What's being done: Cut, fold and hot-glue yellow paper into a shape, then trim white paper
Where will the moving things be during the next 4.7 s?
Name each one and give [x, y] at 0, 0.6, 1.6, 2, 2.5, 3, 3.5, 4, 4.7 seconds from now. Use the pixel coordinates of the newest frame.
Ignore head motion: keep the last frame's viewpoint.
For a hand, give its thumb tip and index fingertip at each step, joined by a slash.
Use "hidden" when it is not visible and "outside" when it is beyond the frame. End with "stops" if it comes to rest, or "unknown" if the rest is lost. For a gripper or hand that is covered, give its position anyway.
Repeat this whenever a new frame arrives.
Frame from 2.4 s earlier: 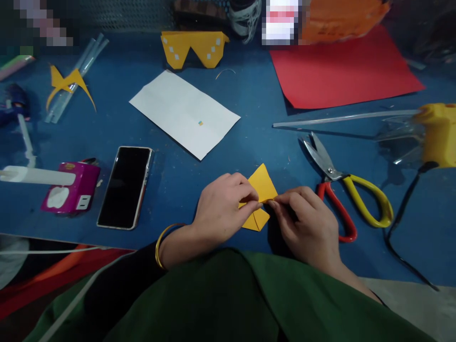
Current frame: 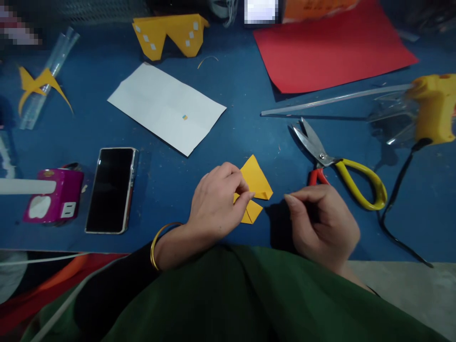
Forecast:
left hand: [245, 192]/[242, 195] [246, 190]/[241, 196] [251, 192]/[247, 195] [249, 191]/[246, 195] [241, 190]/[243, 180] [252, 220]/[254, 196] [249, 219]/[253, 196] stops
right hand: [290, 194]/[289, 201] [261, 189]/[272, 197] [265, 193]/[269, 197] [268, 190]/[271, 197] [266, 191]/[273, 191] [267, 191]/[273, 191] [284, 201]/[280, 194] [263, 224]/[252, 202] [276, 225]/[264, 205]

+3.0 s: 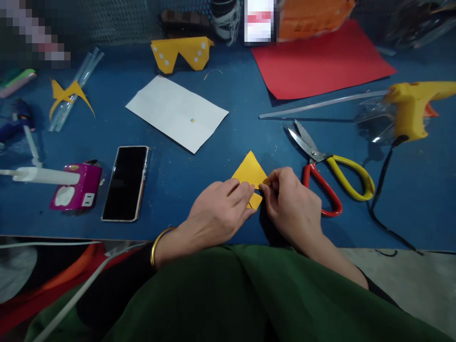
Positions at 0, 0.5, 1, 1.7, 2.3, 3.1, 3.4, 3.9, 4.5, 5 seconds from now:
folded yellow paper: [250, 177] [250, 178] [250, 177] [248, 180] [250, 179] [243, 155] [244, 155] [251, 140] [251, 149] [249, 149]
left hand: [252, 209]/[254, 189] [249, 209]/[253, 189] [250, 212]/[254, 191] [247, 211]/[252, 191] [247, 203]/[250, 193] [245, 149]/[246, 155] [244, 150]/[245, 157] [226, 95]/[210, 39] [244, 155]/[246, 158] [247, 173]/[244, 171]
right hand: [266, 184]/[271, 184] [280, 191]/[276, 184] [262, 213]/[252, 192] [274, 213]/[262, 194] [270, 198]/[260, 192] [256, 144]/[253, 143] [259, 148]/[254, 146] [270, 143]/[263, 147] [259, 168]/[258, 179] [259, 167]/[260, 174]

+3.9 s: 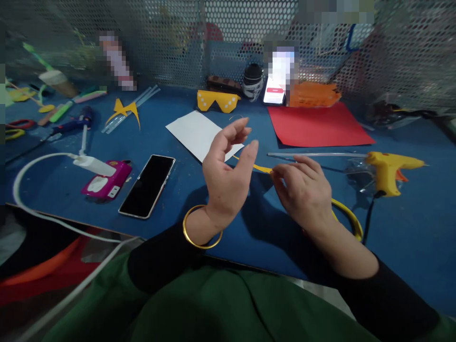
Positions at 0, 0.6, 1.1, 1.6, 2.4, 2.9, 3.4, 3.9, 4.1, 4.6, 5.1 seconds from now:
folded yellow paper: [262, 169] [261, 177] [259, 176] [259, 175] [261, 179] [258, 176] [259, 174] [257, 175] [256, 175] [253, 174] [252, 174]
left hand: [255, 139]/[251, 110] [254, 180]/[255, 183] [254, 196]/[252, 194] [254, 195]/[253, 190] [254, 195]/[254, 190] [254, 193]/[252, 188] [256, 189]/[247, 191] [251, 191]/[245, 196] [252, 188]/[246, 191] [250, 185]/[248, 188] [244, 189]/[243, 183]
right hand: [277, 174]/[271, 176] [266, 192]/[263, 202] [265, 192]/[265, 198] [262, 204]/[259, 185] [280, 179]/[279, 173] [265, 194]/[263, 195] [265, 192]/[265, 198] [263, 193]/[259, 195] [266, 183]/[259, 184] [260, 179]/[254, 184] [258, 178]/[254, 183]

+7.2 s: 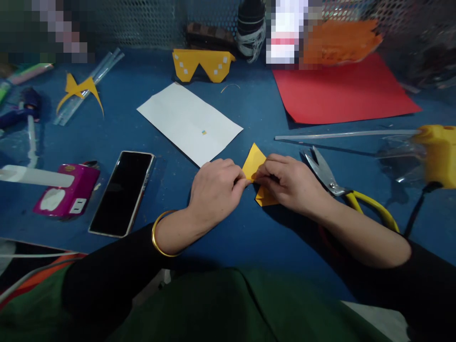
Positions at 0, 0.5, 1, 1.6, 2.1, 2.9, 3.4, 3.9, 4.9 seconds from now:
left hand: [247, 179]/[241, 185] [244, 176]/[240, 183] [241, 176]/[239, 181] [252, 194]/[247, 186] [246, 198]/[246, 187] stops
right hand: [261, 177]/[257, 183] [261, 176]/[258, 182] [262, 176]/[263, 183] [262, 177]/[265, 184] [275, 193]/[254, 182] [266, 203]/[247, 185] [268, 198]/[250, 186] [271, 199]/[255, 187] [273, 201]/[255, 188]

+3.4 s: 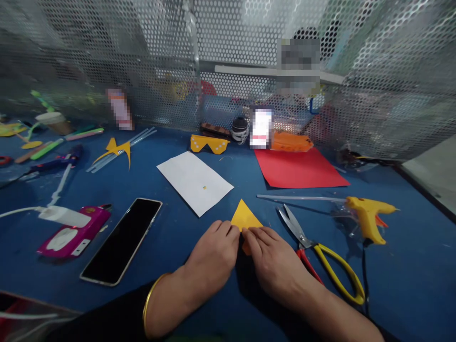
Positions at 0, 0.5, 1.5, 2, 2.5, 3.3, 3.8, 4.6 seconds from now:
folded yellow paper: [244, 219] [246, 221] [247, 221] [249, 226] [250, 213] [263, 217] [259, 214] [258, 214]
left hand: [236, 244]/[239, 239] [233, 245]/[236, 239] [236, 244]/[240, 237] [240, 226]/[235, 221] [245, 221]/[240, 214] [268, 225]/[264, 221] [266, 223]/[261, 221] [265, 222]/[262, 220]
right hand: [255, 248]/[241, 235] [258, 249]/[245, 237] [259, 250]/[245, 238] [259, 229]/[260, 223] [263, 222]/[267, 208] [260, 229]/[266, 233] [260, 230]/[265, 236] [263, 235]/[265, 242]

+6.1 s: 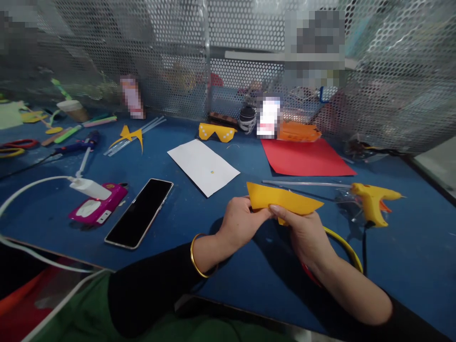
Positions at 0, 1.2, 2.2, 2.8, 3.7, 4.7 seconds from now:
folded yellow paper: [281, 200] [289, 196] [263, 191] [255, 184] [253, 182] [255, 179]
yellow hot glue gun: [373, 199] [373, 199] [373, 199] [376, 195] [409, 176] [326, 205]
left hand: [276, 210]/[275, 210] [275, 209]/[278, 217] [268, 199]/[265, 201] [259, 190]/[259, 194] [258, 188]/[257, 190] [261, 183]/[259, 187]
right hand: [270, 206]/[275, 195] [279, 200]/[285, 203] [268, 207]/[274, 218] [359, 199]/[372, 211] [383, 185]/[376, 177] [314, 215]/[304, 218]

